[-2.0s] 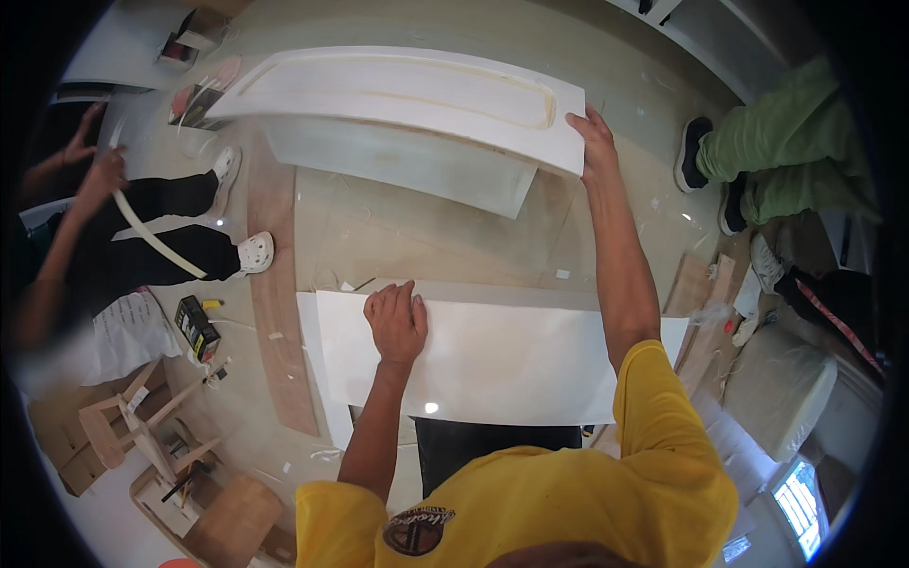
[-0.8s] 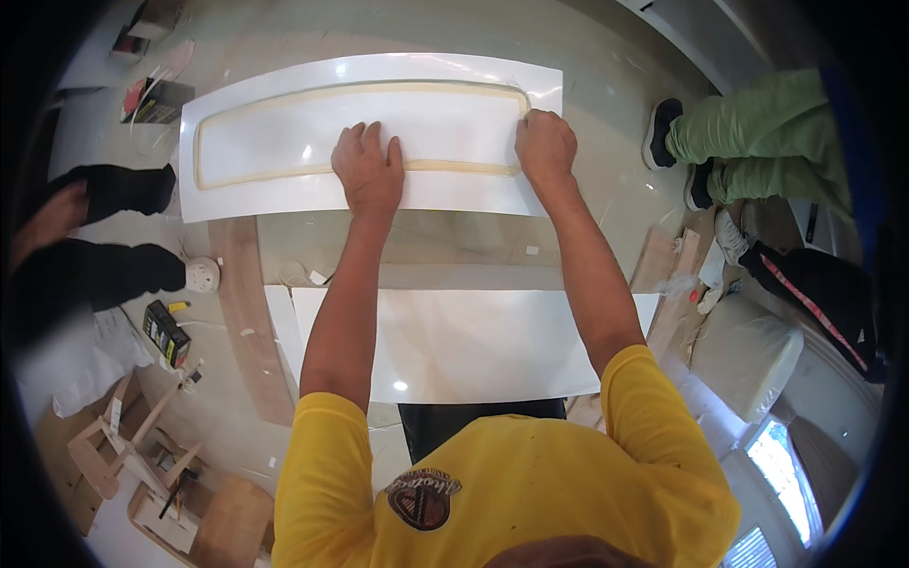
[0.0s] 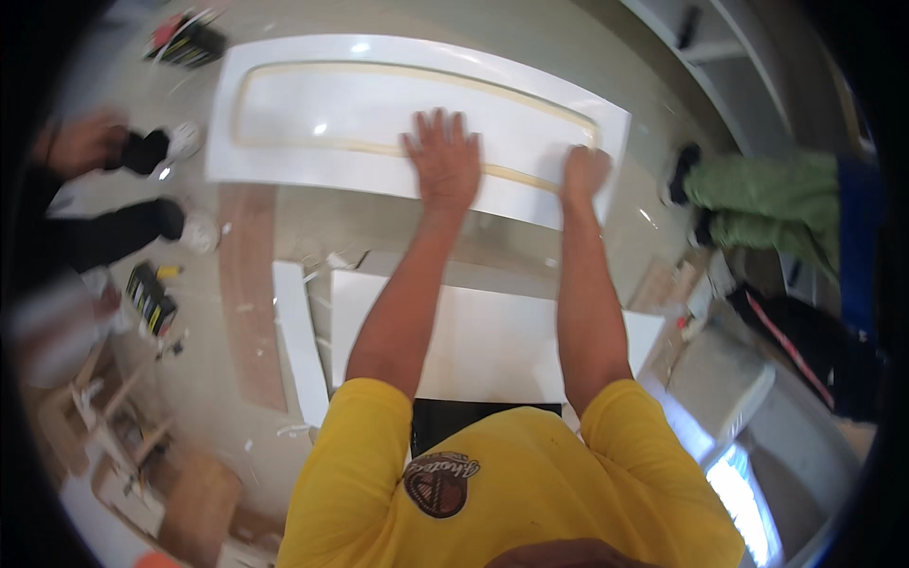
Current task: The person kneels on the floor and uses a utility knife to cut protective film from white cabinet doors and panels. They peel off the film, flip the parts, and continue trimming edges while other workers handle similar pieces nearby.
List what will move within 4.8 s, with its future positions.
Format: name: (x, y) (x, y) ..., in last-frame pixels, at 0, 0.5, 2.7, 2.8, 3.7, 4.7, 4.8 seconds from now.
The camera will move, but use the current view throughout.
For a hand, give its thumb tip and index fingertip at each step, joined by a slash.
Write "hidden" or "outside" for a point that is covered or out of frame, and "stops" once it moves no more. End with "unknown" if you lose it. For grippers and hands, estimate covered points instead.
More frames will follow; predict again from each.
long white template panel with taped edges: (419, 114) (430, 121) (523, 36) (530, 30) (486, 354) stops
left hand: (474, 140)/(454, 115) (465, 145)/(452, 118) (472, 31)/(446, 28) (470, 11)/(461, 13) (438, 411)/(436, 401) (459, 133)/(431, 103) (461, 132)/(433, 103)

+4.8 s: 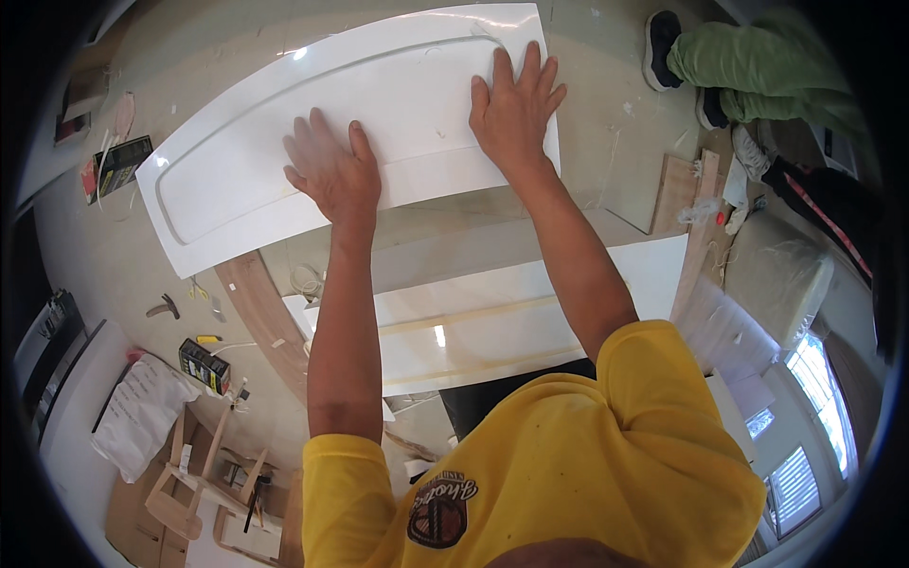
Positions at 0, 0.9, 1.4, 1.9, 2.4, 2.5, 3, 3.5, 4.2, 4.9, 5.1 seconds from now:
white drawer with grooved glossy front: (362, 116) (353, 129) (351, 126) (361, 131) (370, 127) (371, 127) (368, 127) (372, 114) (369, 118) (370, 121) (335, 131)
left hand: (356, 127)/(313, 115) (361, 143)/(314, 129) (357, 127)/(314, 114) (475, 96)/(443, 95) (488, 71)/(471, 85) (484, 68)/(471, 83) (488, 61)/(472, 76) (486, 55)/(476, 72) (483, 67)/(485, 50) (497, 120)/(509, 94) (504, 112)/(516, 95)
right hand: (480, 87)/(504, 58) (519, 74)/(553, 45) (519, 53)/(543, 32) (509, 130)/(530, 109) (513, 135)/(538, 114) (513, 137)/(538, 115) (512, 136)/(539, 114) (503, 128)/(535, 106) (493, 123)/(523, 99) (501, 128)/(527, 104) (512, 133)/(537, 110)

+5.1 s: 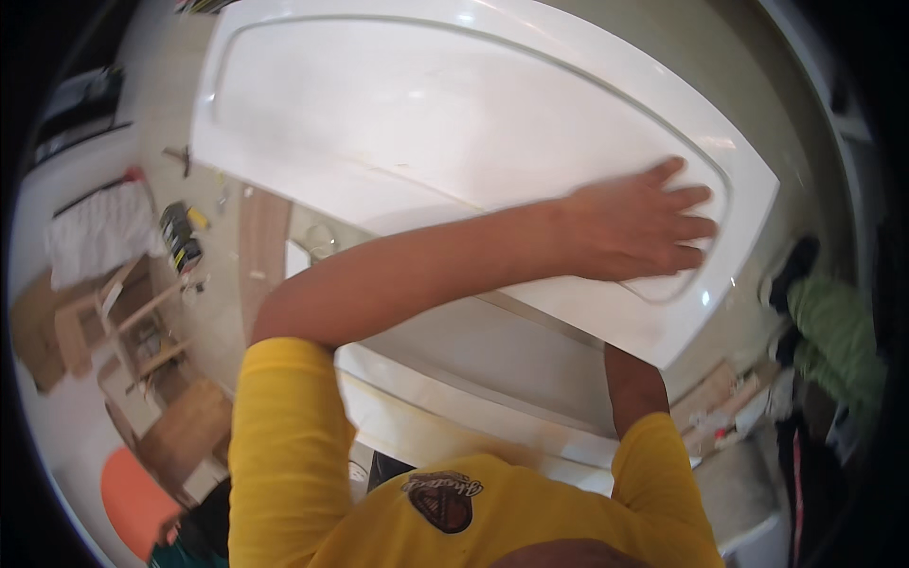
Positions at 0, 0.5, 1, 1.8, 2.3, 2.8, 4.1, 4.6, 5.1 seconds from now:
white drawer with grooved glossy front: (469, 128) (443, 111) (458, 112) (459, 139) (459, 139) (459, 139) (463, 160) (434, 175) (414, 214)
left hand: (667, 264)/(689, 255) (536, 143)/(552, 87) (260, 48)/(241, 50) (317, 395)/(306, 380) (400, 452)/(394, 440) (429, 473)/(428, 461) (443, 412)/(436, 396) (445, 416)/(438, 399) (446, 421)/(438, 403)
right hand: (618, 246)/(655, 241) (624, 247)/(658, 241) (623, 246)/(654, 240) (695, 255)/(705, 250) (650, 471)/(660, 459) (595, 478)/(605, 465) (688, 236)/(716, 242) (722, 231)/(765, 211) (716, 239)/(751, 227)

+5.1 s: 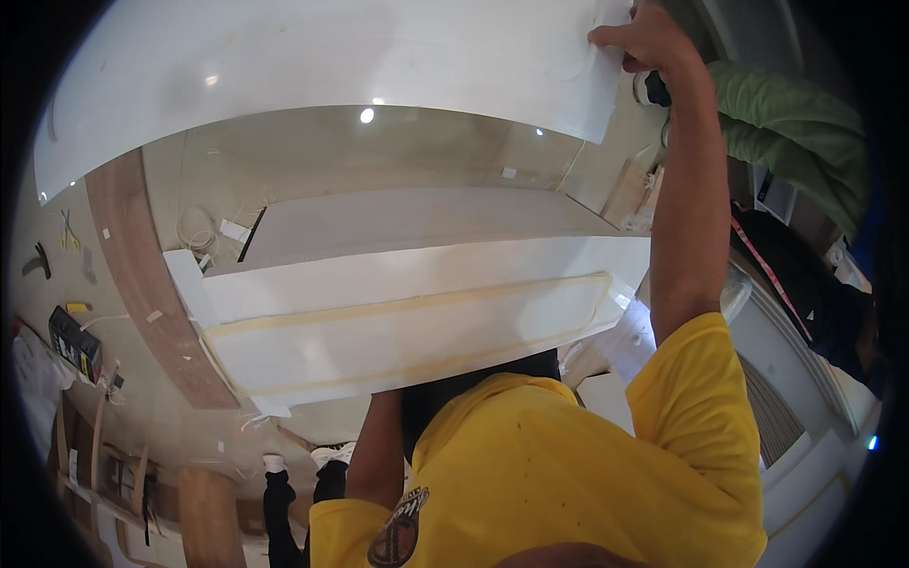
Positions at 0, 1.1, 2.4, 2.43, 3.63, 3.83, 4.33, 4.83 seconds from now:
white drawer with grooved glossy front: (327, 31) (294, 36) (483, 202) stops
long white template panel with taped edges: (419, 338) (419, 338) (459, 318) (459, 317) (487, 320) (493, 323) (458, 330) (532, 373)
left hand: (404, 336)/(387, 323) (410, 331)/(391, 318) (260, 376)/(245, 359) (257, 378)/(242, 359) (377, 371)/(385, 345) (372, 391)/(382, 370) (358, 415)/(368, 402) (489, 390)/(490, 377)
right hand: (598, 37)/(623, 28) (589, 32)/(617, 35) (566, 293)/(579, 278) (564, 294)/(577, 280) (597, 427)/(602, 414) (599, 442)/(623, 429) (599, 457)/(616, 445) (609, 351)/(606, 332)

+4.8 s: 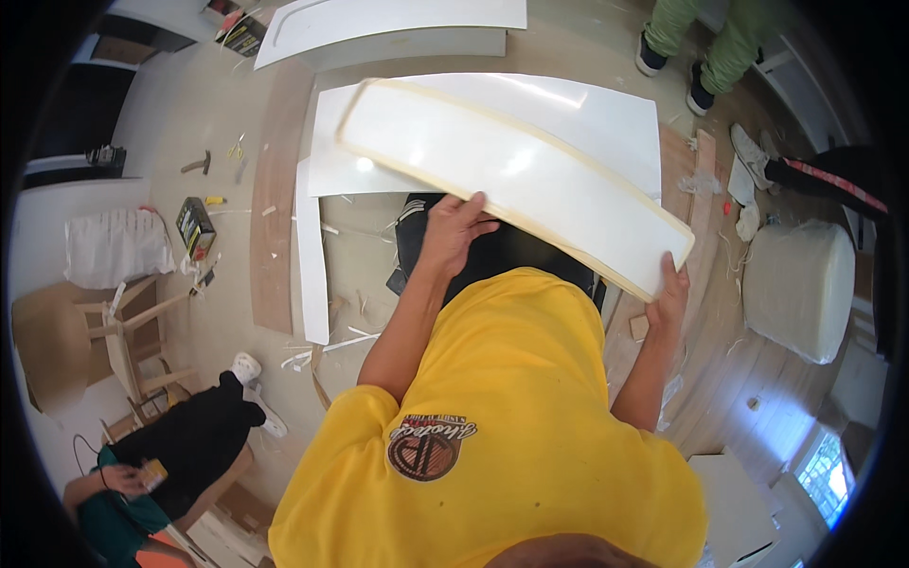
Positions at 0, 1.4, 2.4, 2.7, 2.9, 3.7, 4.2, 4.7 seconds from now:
long white template panel with taped edges: (518, 170) (453, 239) (465, 186) (459, 216) (455, 213) (473, 186) (449, 196) (432, 242)
left hand: (479, 196)/(486, 195) (411, 277)/(414, 272) (403, 232)/(406, 230) (428, 248)/(432, 247) (431, 249)/(434, 245) (357, 227)/(357, 223) (320, 237)/(322, 228) (327, 257)/(333, 243)
right hand: (668, 252)/(663, 240) (607, 220)/(603, 218) (638, 166)/(611, 156) (628, 210)/(615, 197) (629, 212)/(614, 197) (649, 169)/(634, 154) (632, 172)/(617, 156) (587, 236)/(580, 227)

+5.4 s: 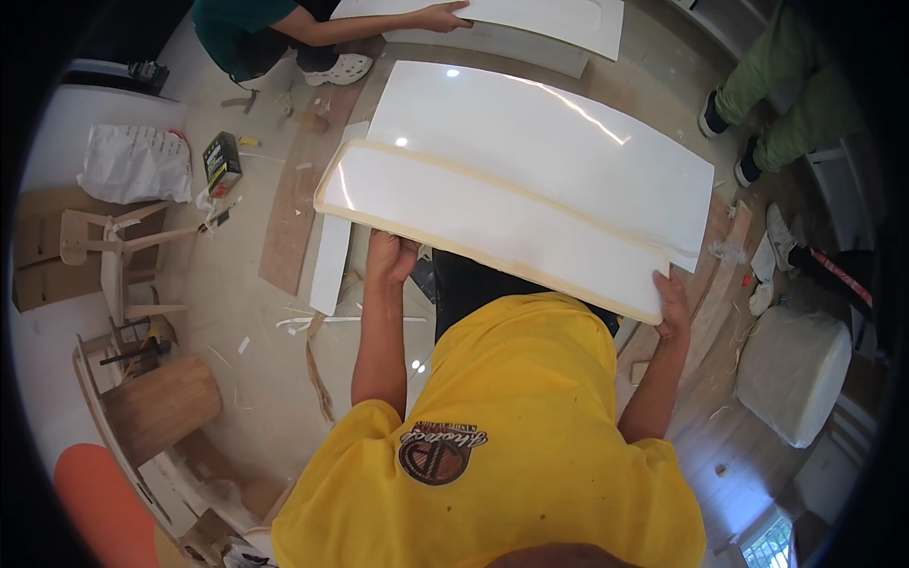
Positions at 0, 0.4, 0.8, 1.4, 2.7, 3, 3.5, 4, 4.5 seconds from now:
long white template panel with taped edges: (490, 224) (486, 226) (510, 237) (510, 244) (531, 229) (532, 231) (547, 221) (565, 153) (573, 158)
left hand: (398, 206)/(404, 195) (391, 205)/(403, 194) (422, 220)/(432, 212) (411, 234)/(426, 227) (443, 230)/(444, 218) (451, 249)/(450, 228) (402, 203)/(407, 191) (420, 142)/(419, 140) (401, 138)/(408, 136)
right hand: (653, 274)/(649, 263) (642, 277)/(641, 261) (659, 285)/(650, 275) (653, 287)/(648, 280) (642, 291)/(631, 271) (626, 286)/(620, 273) (645, 272)/(646, 256) (641, 209)/(635, 203) (635, 202)/(628, 198)

